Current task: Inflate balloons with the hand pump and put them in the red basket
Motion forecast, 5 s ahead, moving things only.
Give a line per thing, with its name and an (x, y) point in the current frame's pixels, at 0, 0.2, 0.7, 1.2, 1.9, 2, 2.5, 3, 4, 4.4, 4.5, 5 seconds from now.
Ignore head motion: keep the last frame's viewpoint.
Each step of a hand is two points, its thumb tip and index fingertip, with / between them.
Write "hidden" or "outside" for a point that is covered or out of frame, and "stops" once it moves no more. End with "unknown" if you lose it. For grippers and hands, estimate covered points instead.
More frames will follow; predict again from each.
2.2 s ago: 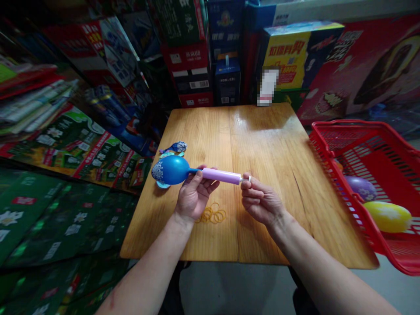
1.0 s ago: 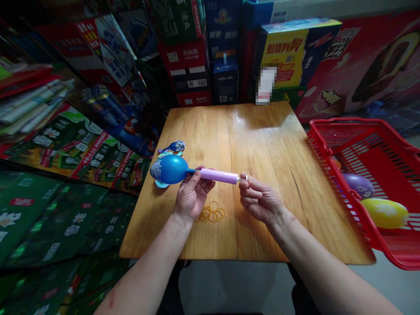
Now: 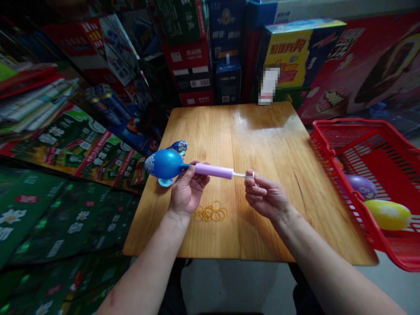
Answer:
blue balloon with white pattern: (165, 164) (163, 165) (160, 165) (159, 165) (168, 160) (155, 162) (172, 163) (167, 163) (172, 166) (151, 160) (154, 164) (150, 164)
purple hand pump: (214, 171) (216, 174) (212, 172) (212, 171) (215, 172) (204, 168) (220, 176) (218, 176) (221, 175) (202, 167) (210, 170) (202, 168)
left hand: (192, 165)/(196, 162) (194, 168)/(197, 163) (191, 167)/(195, 163) (192, 167)/(195, 163) (194, 167)/(195, 166) (188, 165)/(189, 163) (197, 169)/(201, 168) (200, 172)/(201, 168) (201, 170)/(204, 166) (185, 164)/(190, 160) (190, 167)/(194, 162) (186, 166)/(190, 162)
right hand: (253, 176)/(252, 173) (251, 179)/(250, 176) (252, 178)/(251, 176) (254, 176)/(254, 173) (252, 178)/(250, 175) (257, 176)/(256, 172) (247, 179)/(244, 176) (247, 183)/(243, 178) (249, 180)/(246, 176) (256, 174)/(256, 172) stops

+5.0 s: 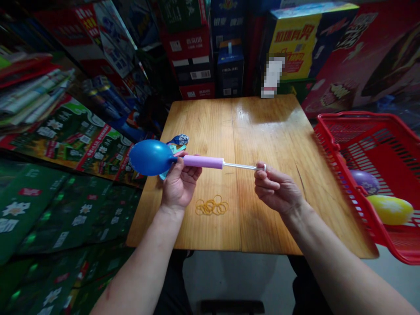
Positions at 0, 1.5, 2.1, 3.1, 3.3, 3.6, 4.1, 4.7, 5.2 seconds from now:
blue balloon with white pattern: (151, 157) (174, 156) (170, 154) (151, 159) (168, 158) (153, 157) (154, 153) (172, 158) (163, 159)
purple hand pump: (203, 162) (219, 170) (219, 170) (210, 166) (218, 170) (211, 165) (212, 165) (220, 170) (221, 171)
left hand: (188, 160)/(191, 156) (200, 165)/(204, 161) (199, 165)/(203, 161) (189, 162)/(193, 158) (199, 165)/(203, 162) (191, 162)/(195, 158) (192, 162)/(195, 158) (199, 164)/(203, 161) (201, 167)/(204, 162)
right hand: (258, 170)/(258, 167) (247, 175)/(243, 171) (249, 174)/(245, 171) (253, 171)/(252, 169) (246, 174)/(243, 171) (254, 171)/(253, 169) (256, 169)/(255, 167) (250, 173)/(247, 170) (247, 173)/(245, 171)

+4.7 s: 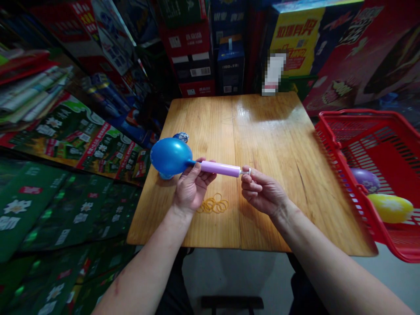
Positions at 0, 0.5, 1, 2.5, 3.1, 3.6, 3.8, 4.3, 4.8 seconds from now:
blue balloon with white pattern: (171, 157) (163, 158) (164, 160) (163, 160) (160, 159) (166, 156) (159, 158) (162, 161) (94, 174)
purple hand pump: (220, 169) (221, 170) (221, 171) (218, 172) (216, 172) (216, 172) (218, 171) (219, 178) (220, 168)
left hand: (198, 163)/(203, 160) (200, 166)/(204, 161) (200, 166)/(203, 162) (196, 166)/(200, 162) (197, 165)/(201, 162) (196, 167)/(200, 163) (197, 166)/(201, 163) (197, 168)/(200, 165) (150, 161)/(155, 160)
right hand: (251, 172)/(247, 168) (247, 172)/(245, 170) (249, 172)/(247, 170) (246, 174)/(243, 171) (244, 176)/(240, 173) (244, 177)/(239, 173) (244, 172)/(237, 172) (231, 179)/(232, 182) (226, 173)/(229, 173)

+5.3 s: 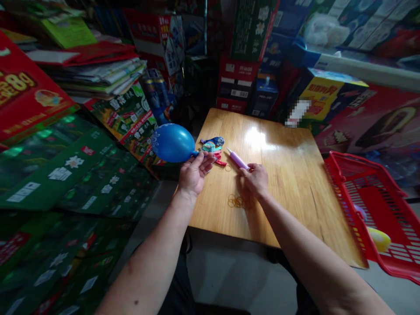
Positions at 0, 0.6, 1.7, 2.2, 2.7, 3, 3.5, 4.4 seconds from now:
blue balloon with white pattern: (173, 143) (188, 165) outside outside outside outside (218, 285) outside
yellow rubber band: (228, 168) (228, 168) (228, 168) (228, 168) (228, 168) (228, 168) (232, 186) (252, 266)
left hand: (203, 152)/(206, 154) (224, 192)/(225, 189) outside outside outside (225, 285)/(227, 282) (213, 247)/(214, 242) outside/(270, 309)
right hand: (242, 168)/(247, 166) (238, 204)/(232, 208) outside outside (247, 310)/outside (237, 196)/(233, 198) (230, 172)/(228, 174) outside

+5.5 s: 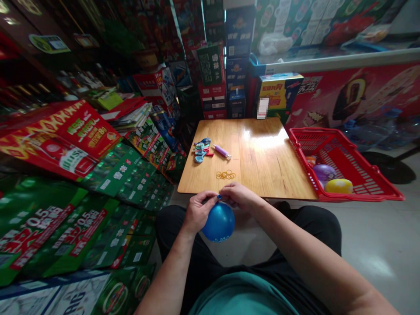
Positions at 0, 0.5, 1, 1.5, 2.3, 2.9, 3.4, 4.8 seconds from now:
blue balloon with white pattern: (219, 221) (217, 222) (219, 223) (218, 223) (215, 228) (215, 229) (218, 228) (296, 173)
left hand: (218, 197)/(219, 196) (220, 196)/(219, 196) (212, 195)/(211, 196) (223, 202)/(224, 197) (222, 203)/(225, 201) (222, 202)/(222, 201) (225, 197)/(224, 195) (322, 165)/(319, 155)
right hand: (220, 195)/(226, 197) (217, 198)/(220, 201) (221, 203)/(225, 204) (223, 200)/(225, 201) (222, 202)/(223, 202) (220, 197)/(224, 201) (224, 201)/(225, 205) (344, 169)/(346, 169)

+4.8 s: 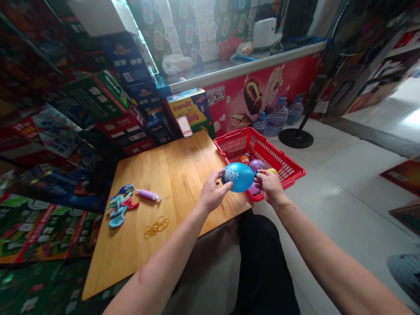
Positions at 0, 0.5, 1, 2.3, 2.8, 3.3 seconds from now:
blue balloon with white pattern: (238, 177) (242, 160) (236, 157) stops
left hand: (231, 184)/(228, 172) (243, 163)/(237, 151) (218, 197)/(218, 183) outside outside outside
right hand: (255, 175)/(257, 172) (263, 166)/(267, 164) (253, 188)/(251, 188) unknown

